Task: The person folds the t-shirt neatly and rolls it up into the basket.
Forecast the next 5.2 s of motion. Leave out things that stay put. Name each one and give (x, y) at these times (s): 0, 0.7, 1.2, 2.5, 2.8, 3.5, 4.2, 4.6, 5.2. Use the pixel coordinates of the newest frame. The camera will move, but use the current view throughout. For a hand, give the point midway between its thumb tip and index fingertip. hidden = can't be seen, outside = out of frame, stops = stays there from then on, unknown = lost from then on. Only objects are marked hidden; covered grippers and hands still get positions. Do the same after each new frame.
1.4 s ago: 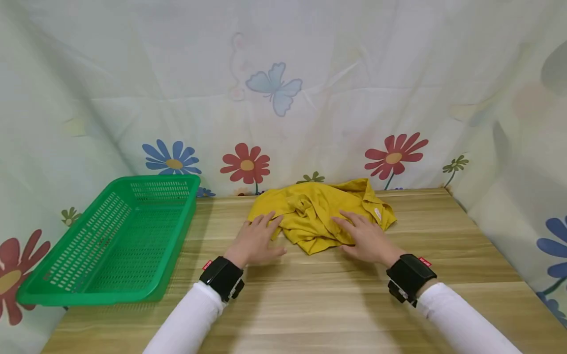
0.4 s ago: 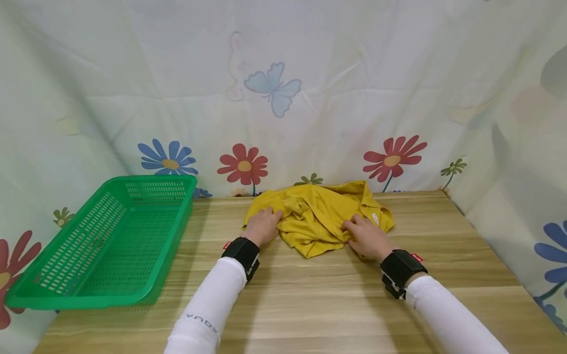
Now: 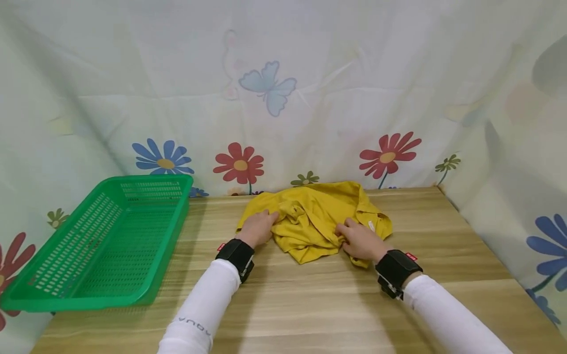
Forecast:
yellow printed t-shirt: (316, 220) (300, 238) (295, 237) (308, 235) (308, 235) (303, 234) (311, 243) (310, 248) (316, 250)
left hand: (278, 223) (258, 234) (250, 227) (263, 193) (272, 219) (287, 254) (268, 267) (266, 279) (272, 249)
right hand: (342, 238) (323, 262) (331, 237) (367, 187) (345, 203) (325, 229) (344, 190) (345, 182) (345, 202)

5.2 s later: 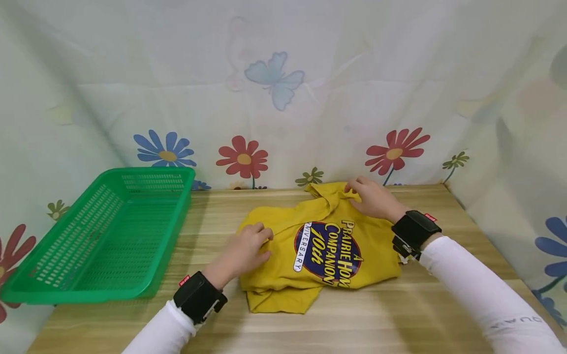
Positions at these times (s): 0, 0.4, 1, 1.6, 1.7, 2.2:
yellow printed t-shirt: (319, 248) (319, 248) (322, 248) (316, 246) (316, 243) (322, 214)
left hand: (276, 245) (271, 234) (268, 234) (250, 205) (248, 200) (231, 169)
right hand: (351, 199) (360, 248) (367, 271) (387, 235) (391, 226) (417, 180)

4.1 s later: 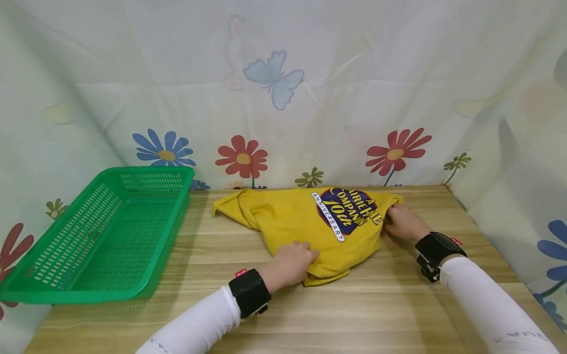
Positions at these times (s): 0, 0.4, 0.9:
yellow printed t-shirt: (319, 229) (315, 224) (319, 207)
left hand: (313, 263) (286, 241) (244, 201)
right hand: (385, 219) (392, 218) (410, 192)

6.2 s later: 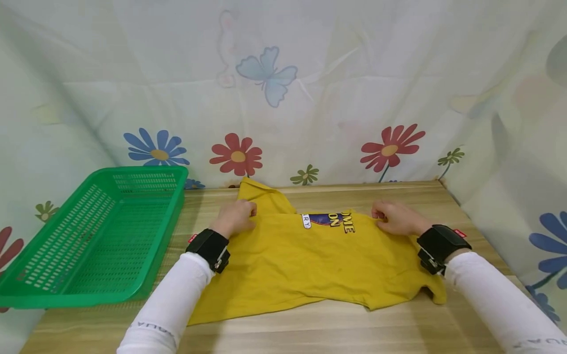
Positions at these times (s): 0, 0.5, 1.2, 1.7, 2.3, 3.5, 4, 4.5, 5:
yellow printed t-shirt: (315, 261) (315, 261) (314, 262) (314, 262) (315, 261) (314, 246) stops
left hand: (258, 219) (253, 222) (252, 241) (254, 218) (246, 221) (238, 189) (242, 220) (235, 265) (226, 293)
right hand: (377, 220) (386, 230) (382, 259) (380, 223) (383, 221) (380, 177) (394, 209) (402, 256) (423, 284)

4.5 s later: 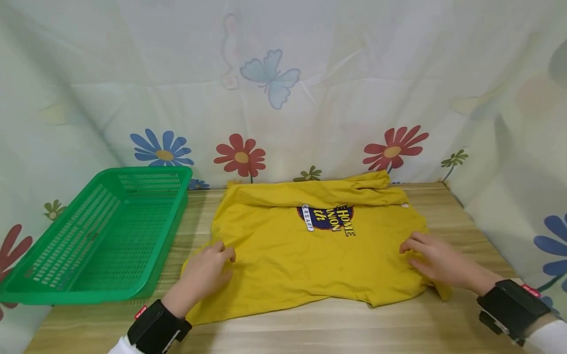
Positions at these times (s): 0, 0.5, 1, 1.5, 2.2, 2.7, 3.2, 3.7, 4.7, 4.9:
yellow printed t-shirt: (317, 246) (317, 246) (317, 245) (317, 246) (319, 250) (321, 248) (321, 244) (321, 234) stops
left hand: (238, 265) (229, 293) (222, 283) (218, 280) (212, 290) (198, 278) (205, 256) (214, 231) (239, 248) (238, 255)
right hand: (405, 257) (426, 286) (432, 289) (424, 290) (430, 292) (454, 281) (446, 258) (414, 229) (399, 258) (399, 266)

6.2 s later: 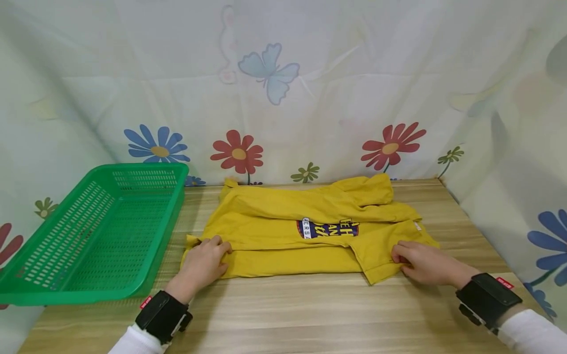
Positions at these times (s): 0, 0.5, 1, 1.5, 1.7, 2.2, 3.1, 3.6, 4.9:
left hand: (235, 256) (235, 256) (235, 257) (236, 256) (235, 256) (235, 256) (232, 238) (234, 232) (234, 254)
right hand: (400, 262) (402, 258) (386, 267) (372, 272) (373, 270) (379, 253) (356, 196) (359, 198) (402, 217)

